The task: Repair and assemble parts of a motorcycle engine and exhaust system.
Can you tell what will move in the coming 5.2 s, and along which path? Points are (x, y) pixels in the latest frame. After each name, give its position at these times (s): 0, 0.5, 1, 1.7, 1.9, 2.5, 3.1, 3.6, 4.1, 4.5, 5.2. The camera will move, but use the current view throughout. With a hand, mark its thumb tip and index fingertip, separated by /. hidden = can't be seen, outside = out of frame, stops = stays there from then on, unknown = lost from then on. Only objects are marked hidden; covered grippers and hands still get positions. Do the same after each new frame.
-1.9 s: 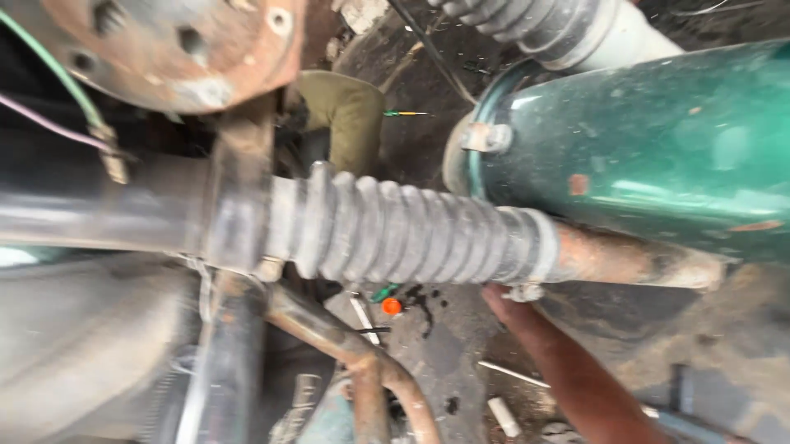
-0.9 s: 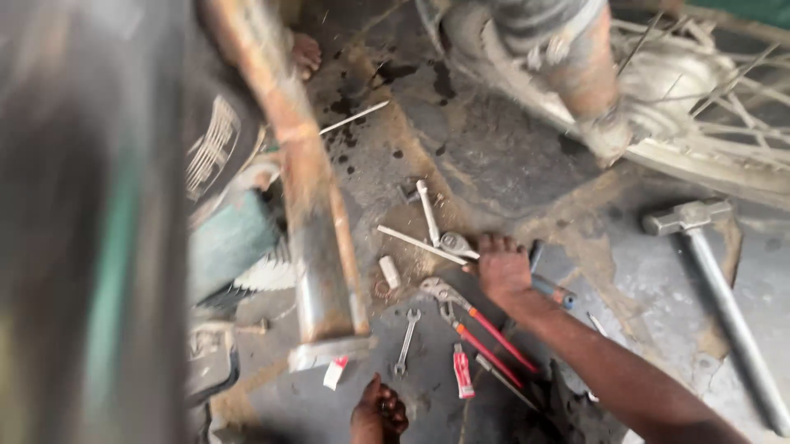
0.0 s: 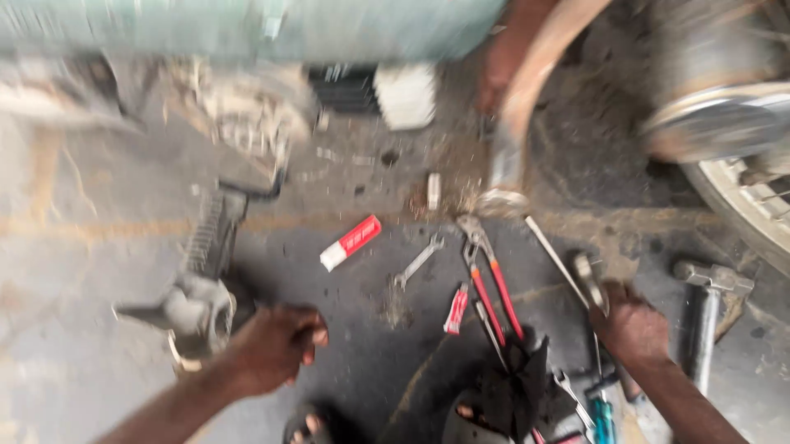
ratchet wrench with dark grip: (607, 323) (742, 292) stops
long T-handle socket wrench: (575, 290) (560, 298) stops
red-handled pliers: (486, 274) (466, 262) (475, 260) (495, 277) (501, 266) stops
handful of small nuts and washers: hidden hidden (462, 265) (439, 263) (422, 244) hidden hidden (430, 240) (410, 211) (372, 255) (372, 269)
left hand: (320, 335)/(319, 351) (361, 291)/(362, 295) (463, 263)/(464, 261) (435, 248)/(447, 248) (415, 231)/(427, 228) (400, 240)/(410, 235) (455, 256)/(458, 253) (435, 233)/(440, 233) (415, 207)/(412, 201) (381, 235)/(378, 231) (380, 248)/(381, 249)
right hand: (587, 309)/(598, 287) (460, 299)/(490, 247) (472, 281)/(461, 255) (511, 274)/(508, 268) (481, 290)/(481, 279) (472, 337)/(470, 329) (472, 280)/(474, 270) (456, 234)/(455, 224) (450, 198)/(448, 195) (446, 111)/(446, 107) (431, 100)/(434, 94)

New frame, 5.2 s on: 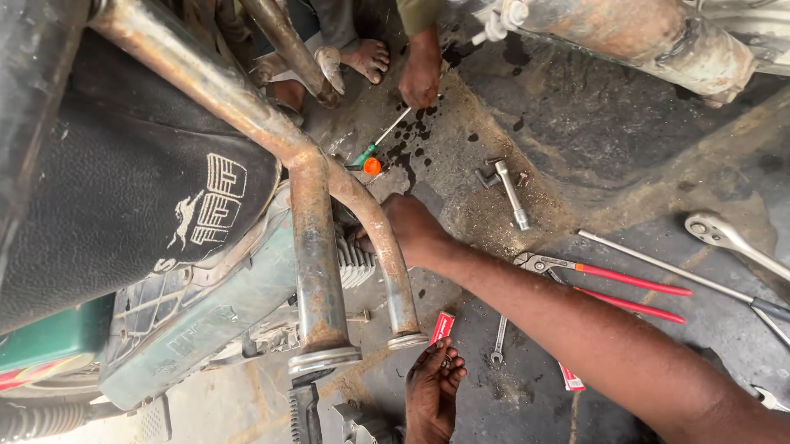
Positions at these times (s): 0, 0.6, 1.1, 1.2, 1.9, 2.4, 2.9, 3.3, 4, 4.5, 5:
handful of small nuts and washers: (447, 364) (445, 348) (448, 350) (448, 352) (451, 351) (446, 329) (438, 328) (436, 339) (442, 328) (447, 319) (454, 315)
left hand: (440, 343)/(448, 339) (439, 344)/(442, 332) (446, 342)/(443, 331) (446, 343)/(443, 333) (449, 342)/(445, 332) (441, 321)/(439, 310) (428, 317)/(428, 305) (428, 328)/(429, 318) (417, 325)/(429, 307) (430, 312)/(438, 294) (453, 319)/(446, 299)
right hand: (363, 243)/(364, 235) (485, 220)/(485, 214) (356, 236)/(357, 230) (350, 245)/(353, 234) (345, 247)/(344, 234) (463, 320)/(449, 306) (382, 206)/(383, 210) (339, 200)/(344, 204) (381, 224)/(388, 224) (469, 331)/(451, 320) (470, 316)/(466, 314)

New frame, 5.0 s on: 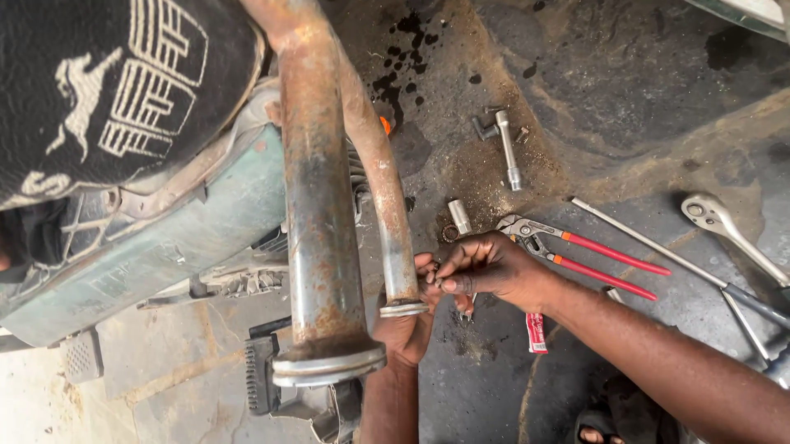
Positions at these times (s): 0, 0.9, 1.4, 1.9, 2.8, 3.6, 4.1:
handful of small nuts and washers: (428, 279) (433, 287) (409, 299) (390, 309) (385, 316) (385, 305) (378, 311)
small metal nut: (439, 282) (456, 300) hidden hidden hidden hidden hidden
left hand: (427, 283)/(421, 261) (431, 294)/(428, 273) (400, 283)/(399, 264) (383, 292)/(382, 283) (376, 300)/(378, 289) (372, 300)/(379, 297) (367, 298)/(373, 295)
right hand: (449, 283)/(444, 280) (467, 304)/(453, 291) (406, 200)/(401, 195) (342, 171)/(343, 166) (346, 176)/(354, 165) (359, 139)/(353, 156) (357, 133)/(353, 128)

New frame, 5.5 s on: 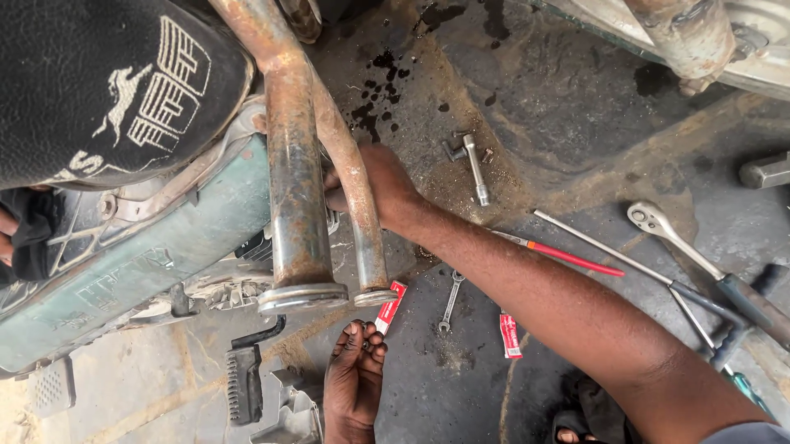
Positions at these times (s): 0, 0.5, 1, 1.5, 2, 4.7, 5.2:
handful of small nuts and washers: (367, 344) (368, 342) (378, 316) (390, 286) (391, 293) hidden hidden
left hand: (352, 330)/(360, 326) (353, 328)/(361, 323) (372, 300)/(370, 289) (387, 289)/(388, 279) (394, 294)/(393, 279) unknown
right hand: (330, 209)/(333, 194) (323, 203)/(334, 192) (323, 202)/(328, 177) (410, 286)/(397, 270) (411, 294)/(404, 277) (287, 181)/(289, 182) (287, 177)/(293, 178)

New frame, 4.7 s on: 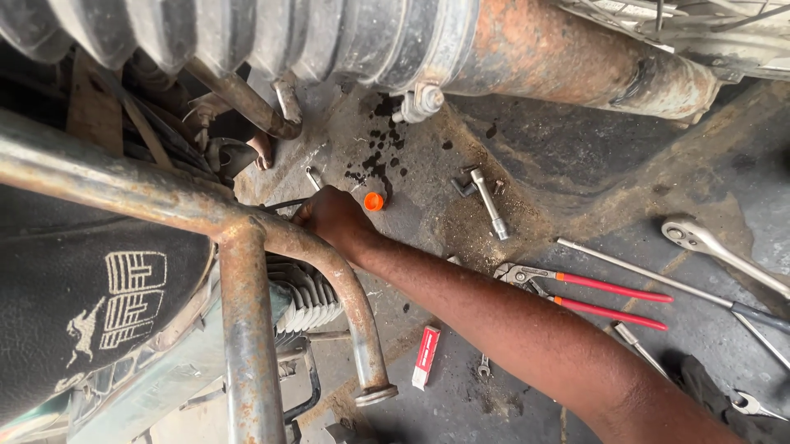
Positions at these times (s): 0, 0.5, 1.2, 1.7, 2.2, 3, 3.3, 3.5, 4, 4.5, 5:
right hand: (289, 234)/(293, 233) (288, 231)/(294, 229) (295, 221)/(308, 227) (309, 211)/(322, 212) (343, 243)/(342, 248) (341, 276)/(329, 266) (298, 264)/(299, 253) (296, 270)/(299, 251) (295, 289)/(304, 265) (296, 281)/(301, 265) (295, 278)/(304, 262)

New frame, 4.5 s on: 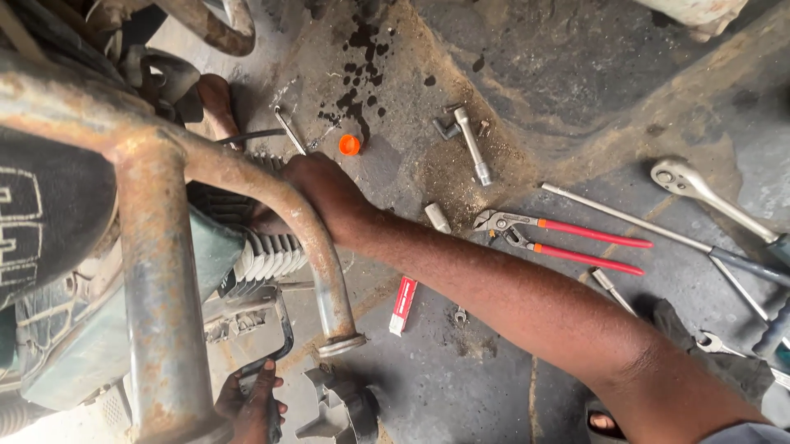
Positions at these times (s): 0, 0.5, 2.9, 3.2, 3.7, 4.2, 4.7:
black cloth rag: (704, 352) (704, 352) (704, 352) (621, 369) (486, 373) (563, 363) (563, 363)
steel socket extension bar: (473, 147) (473, 147) (473, 147) (473, 147) (473, 147) (459, 134) (361, 94)
left hand: (270, 364)/(264, 370) (278, 358)/(269, 366) (409, 388)/(393, 361) (537, 379)/(514, 312) (496, 340)/(495, 333) (435, 256)/(431, 240) (338, 206)/(339, 174)
right hand: (258, 235)/(264, 218) (257, 233)/(267, 215) (632, 361)/(608, 296) (674, 408)/(646, 377) (480, 270)/(472, 240) (451, 154)/(459, 157) (327, 128)/(322, 132)

